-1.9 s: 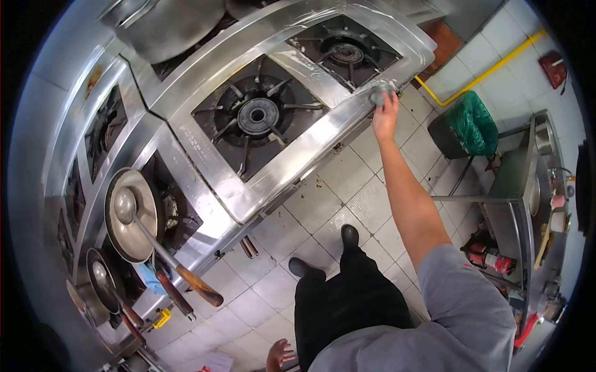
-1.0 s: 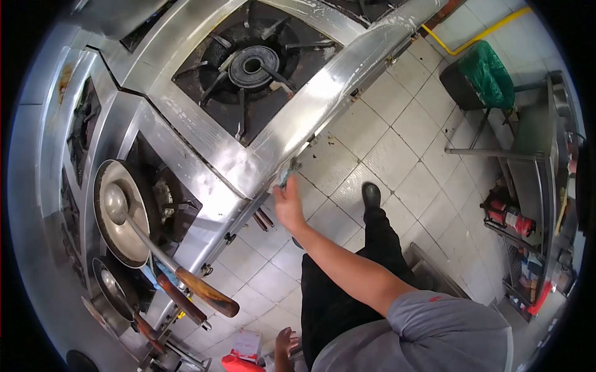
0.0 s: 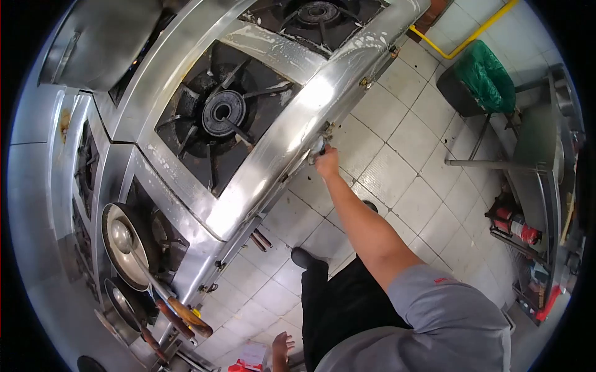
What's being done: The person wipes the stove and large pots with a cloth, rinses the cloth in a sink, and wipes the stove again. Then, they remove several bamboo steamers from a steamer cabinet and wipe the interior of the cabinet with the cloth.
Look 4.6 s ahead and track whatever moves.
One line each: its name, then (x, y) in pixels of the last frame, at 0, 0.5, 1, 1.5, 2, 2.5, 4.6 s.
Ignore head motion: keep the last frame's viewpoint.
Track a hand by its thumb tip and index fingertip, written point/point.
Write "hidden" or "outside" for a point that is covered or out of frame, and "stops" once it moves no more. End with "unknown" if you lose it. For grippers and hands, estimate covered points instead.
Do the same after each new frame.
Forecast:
grey scouring sponge: (319, 149) (307, 157) (333, 129) (371, 86) (372, 84) (403, 45) hidden
left hand: (285, 332)/(285, 331) (314, 321)/(314, 319) (318, 302)/(318, 301) (292, 279)/(292, 279) (292, 270)/(294, 270) (293, 266)/(293, 268) unknown
right hand: (315, 151)/(315, 145) (311, 149)/(311, 142) (331, 127)/(331, 124) (372, 79)/(373, 80) (376, 80)/(378, 78) (408, 37)/(408, 36) unknown

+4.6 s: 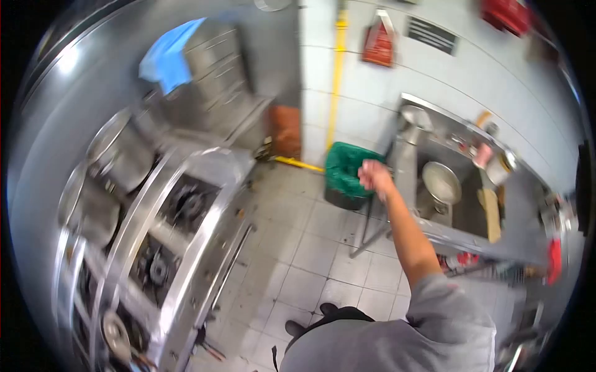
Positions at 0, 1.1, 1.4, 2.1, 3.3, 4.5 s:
light blue cloth: (142, 371) (142, 371) (141, 369) (275, 342) (408, 172) (447, 171)

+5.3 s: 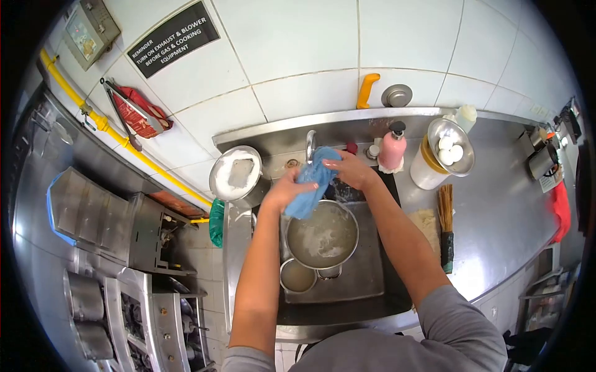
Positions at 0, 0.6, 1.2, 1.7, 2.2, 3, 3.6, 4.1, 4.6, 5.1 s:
light blue cloth: (312, 182) (309, 200) (308, 192) (318, 195) (304, 180) (312, 200) (318, 186) (293, 179) (314, 184) (307, 183)
left hand: (315, 180)/(312, 171) (297, 176)/(317, 175) (285, 176)/(306, 175) (305, 179)/(315, 179) (294, 164)/(296, 165) (285, 183)/(301, 184) (307, 201)/(300, 197) (272, 163)/(280, 163) (302, 184)/(311, 185) (299, 168)/(302, 169)
right hand: (322, 164)/(317, 158) (293, 217)/(297, 209) (308, 167)/(314, 163) (310, 182)/(318, 182) (315, 174)/(319, 150) (287, 196)/(295, 191) (328, 145)/(331, 146) (318, 186)/(316, 169) (300, 197)/(306, 191) (313, 173)/(321, 159)

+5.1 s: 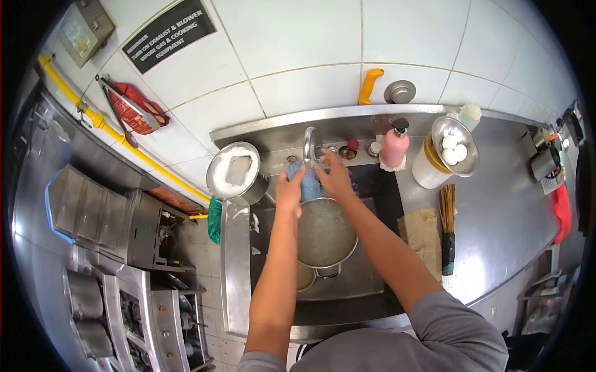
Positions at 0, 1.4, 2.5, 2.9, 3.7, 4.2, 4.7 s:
light blue cloth: (306, 181) (310, 187) (286, 235) (223, 359) outside outside outside
left hand: (298, 165)/(301, 167) (300, 169)/(314, 167) (298, 242)/(291, 236) (223, 358)/(222, 349) outside outside outside
right hand: (312, 171)/(321, 156) (298, 164)/(305, 149) (300, 170)/(295, 175) (296, 156)/(300, 150) (323, 151)/(327, 145) (346, 144)/(351, 143) (278, 155)/(281, 161)

